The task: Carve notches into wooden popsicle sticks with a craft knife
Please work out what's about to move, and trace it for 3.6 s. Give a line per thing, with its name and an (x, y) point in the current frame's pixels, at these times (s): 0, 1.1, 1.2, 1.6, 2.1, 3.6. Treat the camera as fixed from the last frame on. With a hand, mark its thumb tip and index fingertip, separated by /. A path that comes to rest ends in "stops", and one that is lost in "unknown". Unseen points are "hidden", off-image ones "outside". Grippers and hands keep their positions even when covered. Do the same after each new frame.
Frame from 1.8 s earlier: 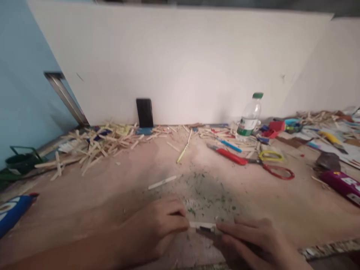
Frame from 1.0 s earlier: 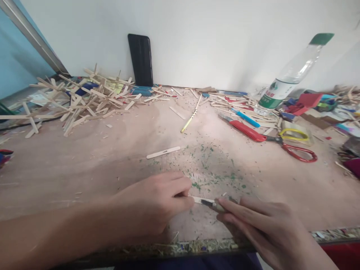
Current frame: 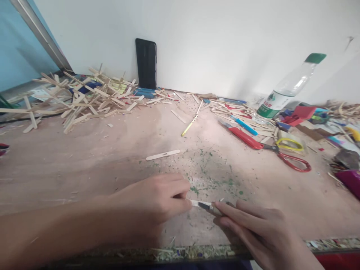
craft knife with olive wooden handle: (232, 218) (226, 223) (226, 223) (225, 219) (225, 217) (269, 196)
left hand: (173, 205)/(180, 216) (201, 233)/(202, 201) (198, 230)/(199, 198) (196, 231)/(200, 189) (196, 235)/(201, 190) (177, 196)/(185, 206)
right hand: (221, 218)/(207, 205) (221, 222)/(202, 209) (221, 222)/(202, 208) (225, 220)/(204, 206) (225, 218)/(203, 203) (270, 192)/(254, 193)

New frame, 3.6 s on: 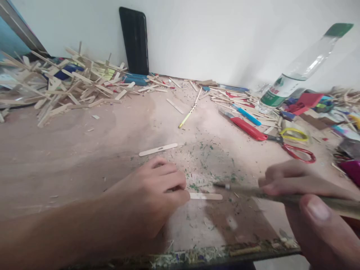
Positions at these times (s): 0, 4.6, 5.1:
left hand: (175, 196)/(185, 205) (175, 200)/(176, 209) (176, 202)/(177, 209)

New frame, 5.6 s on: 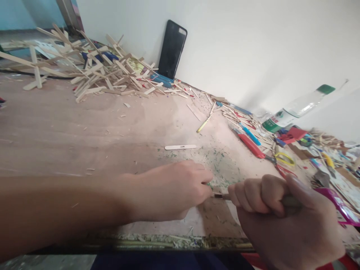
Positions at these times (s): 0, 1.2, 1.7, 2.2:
craft knife with olive wooden handle: (258, 199) (251, 199) (255, 195) (259, 191)
right hand: (279, 163)/(286, 213) (261, 169)/(280, 212) unknown

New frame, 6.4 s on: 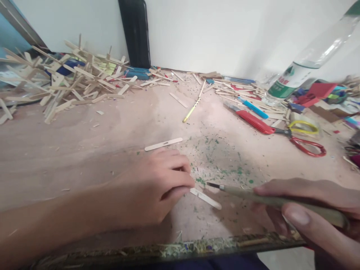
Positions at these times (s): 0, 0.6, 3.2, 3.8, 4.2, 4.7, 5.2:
craft knife with olive wooden handle: hidden (251, 193) (229, 214) (250, 186) (244, 192) stops

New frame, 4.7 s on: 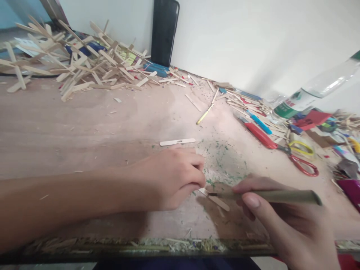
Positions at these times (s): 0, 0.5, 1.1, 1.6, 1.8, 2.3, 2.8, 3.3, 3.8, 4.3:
craft knife with olive wooden handle: (262, 197) (261, 196) (254, 203) (276, 206) (268, 205) (263, 210) (265, 197) (260, 196) (246, 176) (242, 171)
right hand: (241, 188)/(234, 195) (236, 186)/(233, 195) (218, 188)/(218, 211) (246, 194)/(242, 197) (240, 198)/(237, 202) (229, 198)/(226, 204) (236, 182)/(235, 202) (233, 186)/(231, 200) (215, 175)/(227, 196) (215, 172)/(229, 192)

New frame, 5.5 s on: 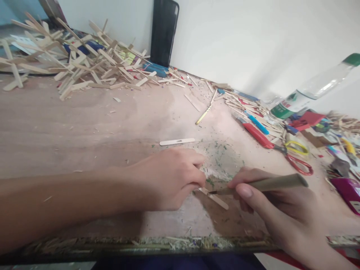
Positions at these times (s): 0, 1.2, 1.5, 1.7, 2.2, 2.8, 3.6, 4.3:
craft knife with olive wooden handle: (256, 186) (250, 194) (295, 203) (270, 201) (266, 200) (265, 199) (264, 196) (263, 196)
right hand: (234, 179)/(232, 200) (218, 187)/(220, 208) (254, 191)/(246, 200) (238, 195)/(239, 204) (237, 194)/(237, 201) (237, 193)/(238, 200) (238, 190)/(235, 199) (235, 192)/(234, 202)

